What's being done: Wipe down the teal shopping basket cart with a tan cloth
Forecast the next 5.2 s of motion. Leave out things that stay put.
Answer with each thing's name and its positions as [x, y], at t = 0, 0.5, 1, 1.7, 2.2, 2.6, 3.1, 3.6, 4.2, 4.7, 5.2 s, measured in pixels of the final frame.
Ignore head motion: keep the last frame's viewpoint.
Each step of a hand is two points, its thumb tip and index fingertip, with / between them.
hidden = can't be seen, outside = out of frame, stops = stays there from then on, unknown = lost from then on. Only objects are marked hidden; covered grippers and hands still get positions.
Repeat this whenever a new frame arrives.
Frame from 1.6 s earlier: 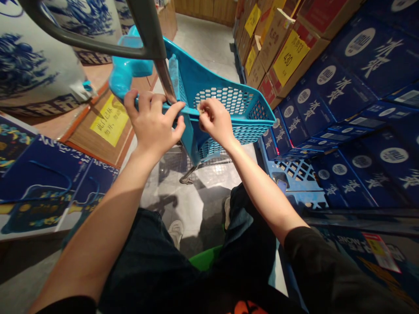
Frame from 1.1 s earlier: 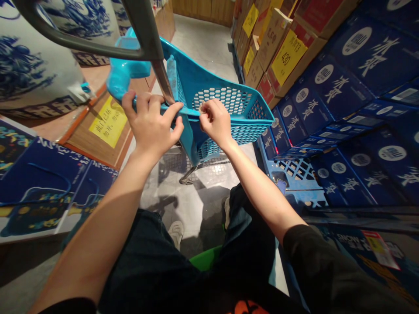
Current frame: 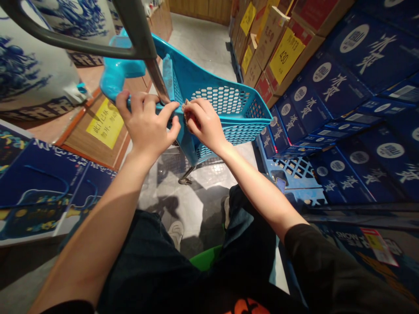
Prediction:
tan cloth: [189, 107] [191, 108] [198, 107] [202, 109] [210, 110] [218, 112] [213, 111] [207, 109] [211, 109] [219, 121] [201, 116]
right hand: [190, 115]/[183, 114] [194, 117]/[187, 115] [196, 112]/[193, 115] [199, 110]/[195, 113] [206, 113]/[202, 115] [214, 111]/[210, 114] [207, 111]/[202, 113] [203, 113]/[198, 112] [208, 111]/[204, 113] [218, 121]/[211, 117] [205, 121]/[191, 105]

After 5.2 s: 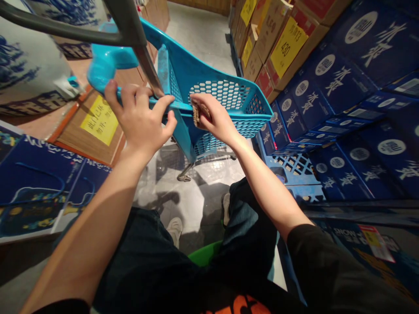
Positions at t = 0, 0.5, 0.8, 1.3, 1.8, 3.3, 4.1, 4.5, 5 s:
tan cloth: [198, 112] [194, 98] [198, 102] [205, 106] [204, 103] [205, 97] [201, 102] [234, 104] [218, 106]
right hand: [202, 116]/[188, 100] [187, 114]/[180, 99] [192, 117]/[182, 103] [200, 119]/[189, 103] [198, 121]/[188, 101] [203, 106]/[205, 93] [200, 114]/[194, 99] [225, 112]/[222, 112] [225, 112]/[214, 101]

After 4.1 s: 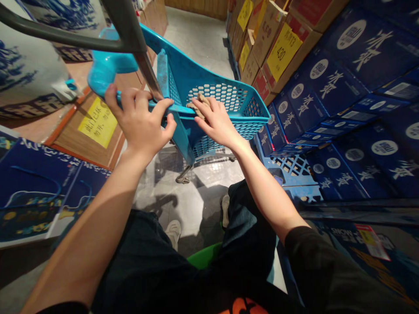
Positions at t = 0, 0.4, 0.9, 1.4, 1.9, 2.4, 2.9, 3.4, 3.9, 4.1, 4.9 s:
tan cloth: [200, 105] [232, 106] [216, 108] [210, 108] [199, 105] [200, 105] [202, 105] [211, 107] [224, 109] [198, 105] [224, 110]
right hand: [198, 117]/[193, 102] [223, 114]/[220, 114] [223, 115]/[212, 104] [215, 117]/[203, 112] [206, 117]/[191, 106] [208, 116]/[193, 107] [209, 116]/[195, 108] [216, 115]/[204, 112] [225, 114]/[218, 109] [206, 117]/[192, 107] [226, 114]/[217, 111]

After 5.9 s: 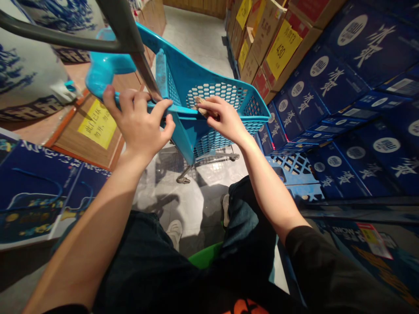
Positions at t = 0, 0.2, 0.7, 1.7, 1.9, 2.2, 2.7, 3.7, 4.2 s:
teal shopping basket cart: [196, 107] [196, 107] [197, 108] [197, 108] [197, 108] [196, 108] [195, 109] [194, 127] [187, 142]
tan cloth: [203, 106] [227, 110] [222, 110] [222, 111] [220, 111] [209, 107] [222, 112] [171, 137] [159, 155]
left hand: [171, 122]/[173, 105] [171, 123]/[174, 104] [172, 123]/[174, 105] [172, 123]/[174, 105] [171, 122]/[173, 105] [173, 124]/[174, 104] [166, 119]/[166, 105] [129, 103]/[120, 80] [113, 104]/[109, 73]
right hand: [210, 117]/[195, 110] [229, 116]/[221, 116] [224, 117]/[215, 115] [224, 119]/[213, 116] [225, 119]/[215, 116] [215, 118]/[205, 113] [223, 118]/[218, 118] [178, 151]/[163, 146] [174, 160]/[157, 157]

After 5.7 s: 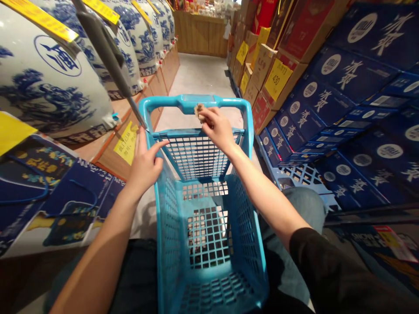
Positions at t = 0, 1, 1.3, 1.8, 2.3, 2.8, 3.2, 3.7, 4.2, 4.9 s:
teal shopping basket cart: [204, 194] [213, 190] [215, 188] [213, 187] [215, 187] [216, 187] [216, 186] [216, 187] [214, 190] [213, 191]
tan cloth: [200, 112] [205, 124] [227, 118] [229, 118] [216, 122] [223, 119] [228, 120] [216, 123] [208, 125] [226, 121]
left hand: [161, 159]/[171, 142] [175, 157]/[181, 143] [191, 148]/[179, 129] [192, 145]/[184, 125] [189, 147]/[187, 126] [192, 146]/[189, 126] [192, 146]/[188, 125] [192, 147]/[188, 125] [189, 148]/[187, 127] [198, 149]/[195, 127]
right hand: [208, 120]/[198, 112] [212, 132]/[203, 132] [227, 129]/[219, 123] [224, 129]/[217, 120] [210, 135]/[208, 126] [223, 136]/[216, 122] [222, 132]/[219, 120] [216, 134]/[211, 123] [214, 136]/[206, 126] [224, 129]/[219, 121]

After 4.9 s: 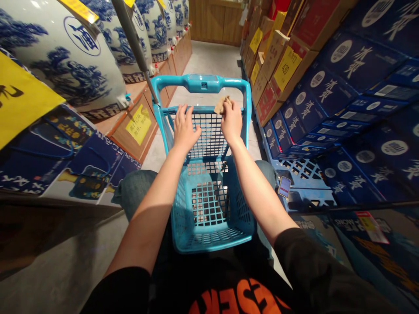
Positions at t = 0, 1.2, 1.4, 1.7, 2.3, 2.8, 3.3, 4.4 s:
tan cloth: [223, 105] [211, 107] [213, 105] [216, 105] [213, 108] [204, 109] [207, 116] [204, 118]
left hand: [195, 129]/[194, 107] [204, 131]/[208, 114] [203, 130]/[207, 113] [204, 131]/[209, 115] [212, 124]/[216, 106] [196, 110]/[200, 104] [204, 116]/[206, 107] [200, 114]/[204, 105]
right hand: [221, 111]/[217, 104] [214, 119]/[208, 107] [216, 117]/[211, 106] [218, 118]/[215, 106] [211, 115]/[212, 91] [216, 116]/[213, 99] [213, 118]/[205, 108] [211, 118]/[204, 114]

